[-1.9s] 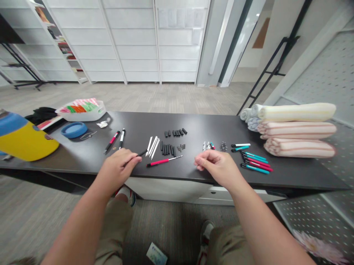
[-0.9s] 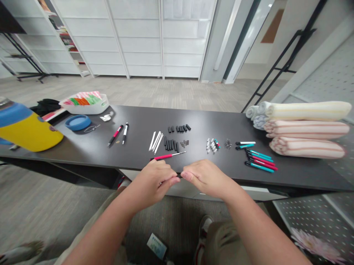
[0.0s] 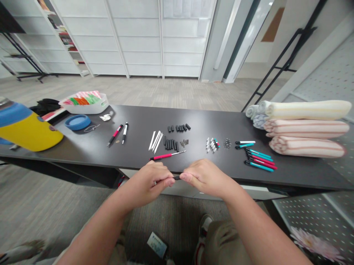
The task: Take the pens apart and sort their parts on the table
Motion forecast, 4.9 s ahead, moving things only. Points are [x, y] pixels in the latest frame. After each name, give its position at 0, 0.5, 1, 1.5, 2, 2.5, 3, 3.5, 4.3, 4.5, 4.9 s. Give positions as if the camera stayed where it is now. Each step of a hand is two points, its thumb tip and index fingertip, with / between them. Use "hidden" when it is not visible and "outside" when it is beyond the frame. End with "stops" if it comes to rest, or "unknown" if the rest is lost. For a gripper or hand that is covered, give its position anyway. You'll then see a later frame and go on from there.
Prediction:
red pen barrel: [161, 157] [161, 157] [161, 157] [161, 157] [161, 157] [161, 157] [161, 157] [161, 157] [165, 156] [168, 159] hidden
black pen front tube: [176, 177] [161, 163] [159, 153] [153, 147] [155, 145] [163, 155] [159, 145] [157, 140] [164, 142] stops
black rubber pen grip: [186, 166] [190, 162] [198, 121] [191, 126] stops
white ink refill: [178, 153] [178, 153] [178, 153] [178, 153] [178, 153] [178, 153] [178, 153] [178, 153] [176, 153] [177, 157] [176, 160]
small metal spring: [183, 152] [183, 152] [183, 152] [183, 152] [183, 152] hidden hidden hidden hidden hidden [179, 159]
left hand: [170, 178]/[165, 188] [156, 168]/[161, 174] [157, 159]/[162, 155] [154, 152]/[159, 150] [155, 152]/[159, 150] [159, 158]/[161, 156] [157, 149]/[156, 149] [157, 144]/[154, 146] [169, 159]/[166, 155] [173, 162]/[172, 159] [172, 161]/[172, 164]
right hand: [184, 174]/[199, 183] [190, 164]/[184, 165] [198, 125]/[198, 122] [187, 125]/[191, 125] [180, 126]/[179, 127] [165, 159]/[163, 154] [176, 146]/[173, 143] [180, 144]/[177, 143] [183, 154]/[181, 151] [182, 155]/[182, 157] [181, 159]/[181, 161]

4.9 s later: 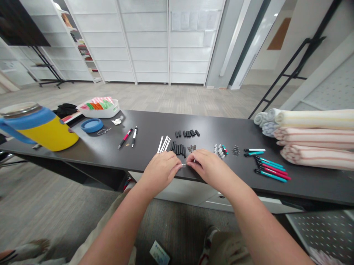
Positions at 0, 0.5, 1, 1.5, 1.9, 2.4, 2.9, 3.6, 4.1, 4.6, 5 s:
red pen barrel: hidden hidden hidden [168, 166] [169, 165] [155, 159] [141, 155] [141, 154] [154, 151] [170, 149] [175, 145]
white ink refill: [184, 165] [182, 163] [183, 161] [182, 159] [180, 161] [179, 147] [166, 146] [163, 146] [163, 146] hidden hidden
small metal spring: [187, 164] [192, 162] [194, 154] [197, 149] stops
left hand: [180, 166]/[180, 168] [176, 164]/[177, 166] [177, 163]/[177, 165] [176, 162]/[176, 165] [176, 164]/[175, 165] [164, 155]/[163, 158] [153, 147]/[154, 149] [152, 147]/[154, 150] [150, 138]/[158, 141] [161, 134]/[168, 138] [166, 136]/[173, 136]
right hand: [189, 164]/[189, 166] [195, 161]/[194, 164] [198, 154]/[200, 159] [198, 151]/[197, 152] [186, 161]/[184, 162] [188, 155]/[184, 154] [169, 158]/[167, 159] [162, 156]/[164, 158] [165, 160]/[162, 162] [172, 161]/[175, 169] [180, 158]/[184, 168]

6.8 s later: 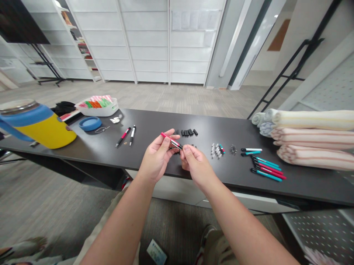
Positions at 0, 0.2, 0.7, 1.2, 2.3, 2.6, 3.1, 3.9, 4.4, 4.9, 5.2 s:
red pen barrel: [171, 141] [171, 141] [173, 143] [174, 143] [175, 143] [173, 142] [173, 142] [174, 142] [184, 148] [189, 156] [191, 151]
left hand: [170, 138]/[173, 134] [170, 137]/[171, 138] [174, 139]/[172, 141] [177, 139]/[175, 141] [177, 139]/[176, 142] [175, 137]/[173, 140] [176, 137]/[174, 140] [178, 138]/[175, 140] [189, 147]/[187, 146] [179, 141]/[185, 146] [180, 143]/[186, 146]
right hand: [184, 146]/[182, 159] [182, 148]/[179, 158] [180, 153]/[177, 158] [182, 150]/[182, 156] [180, 154]/[183, 156] [186, 153]/[188, 154] [234, 157]/[231, 157] [229, 157]/[230, 150] [193, 155]/[193, 150] [193, 156]/[189, 153] [196, 149]/[194, 147]

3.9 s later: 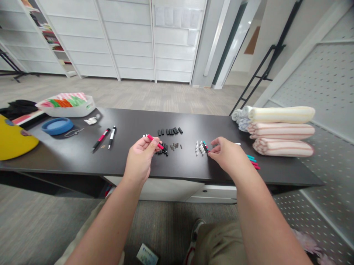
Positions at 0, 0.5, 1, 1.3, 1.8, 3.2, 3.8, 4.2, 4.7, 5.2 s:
red pen barrel: [157, 143] [167, 148] [172, 157] [174, 151] [184, 143] [177, 154] [179, 159] stops
small white clicker piece: hidden hidden hidden hidden [174, 149] [176, 152] [203, 153] [203, 155] [205, 156] [207, 153]
left hand: [160, 138]/[158, 140] [172, 147]/[170, 146] [161, 142]/[168, 146] [163, 143]/[169, 147] [172, 154]/[171, 147] [175, 155]/[175, 153] [172, 149]/[170, 150] [173, 149]/[171, 149] stops
right hand: [212, 154]/[213, 147] [176, 155]/[176, 150] [176, 156]/[172, 153] [178, 149]/[177, 147] [191, 140]/[189, 140] [178, 153]/[177, 156] [206, 156]/[208, 160] [206, 158]/[207, 161] [210, 159]/[208, 161] [210, 155]/[210, 157]

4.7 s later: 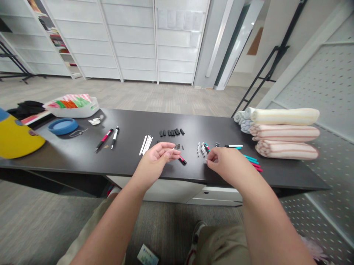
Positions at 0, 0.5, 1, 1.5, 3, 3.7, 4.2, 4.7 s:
small white clicker piece: [207, 158] [209, 154] [206, 157] [208, 158] [212, 151] [199, 157] [202, 155] [208, 154]
left hand: [174, 149]/[174, 148] [174, 150]/[175, 148] [175, 150]/[174, 150] [175, 151]/[174, 150] [179, 157]/[176, 153] [178, 156]/[177, 155] stops
right hand: [212, 161]/[210, 163] [212, 157]/[212, 159] [209, 161]/[208, 160] [210, 161]/[212, 165] [213, 151]/[214, 153] [203, 159]/[201, 156] [206, 155]/[209, 155] [211, 155]/[213, 154]

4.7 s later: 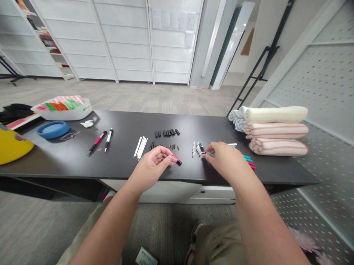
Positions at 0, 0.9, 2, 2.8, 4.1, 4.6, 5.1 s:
small white clicker piece: [203, 154] [203, 154] [201, 152] [200, 152] [185, 163] [178, 160] [176, 158]
left hand: [173, 157]/[172, 158] [173, 157]/[173, 159] [173, 157]/[172, 159] [173, 157]/[172, 159] [179, 165]/[180, 162] [178, 163]/[177, 164] [176, 161]/[175, 161]
right hand: [206, 155]/[208, 153] [207, 155]/[207, 158] [203, 153]/[203, 155] [202, 152]/[202, 155] [191, 165]/[190, 166] [183, 160]/[183, 161] [198, 154]/[196, 152]

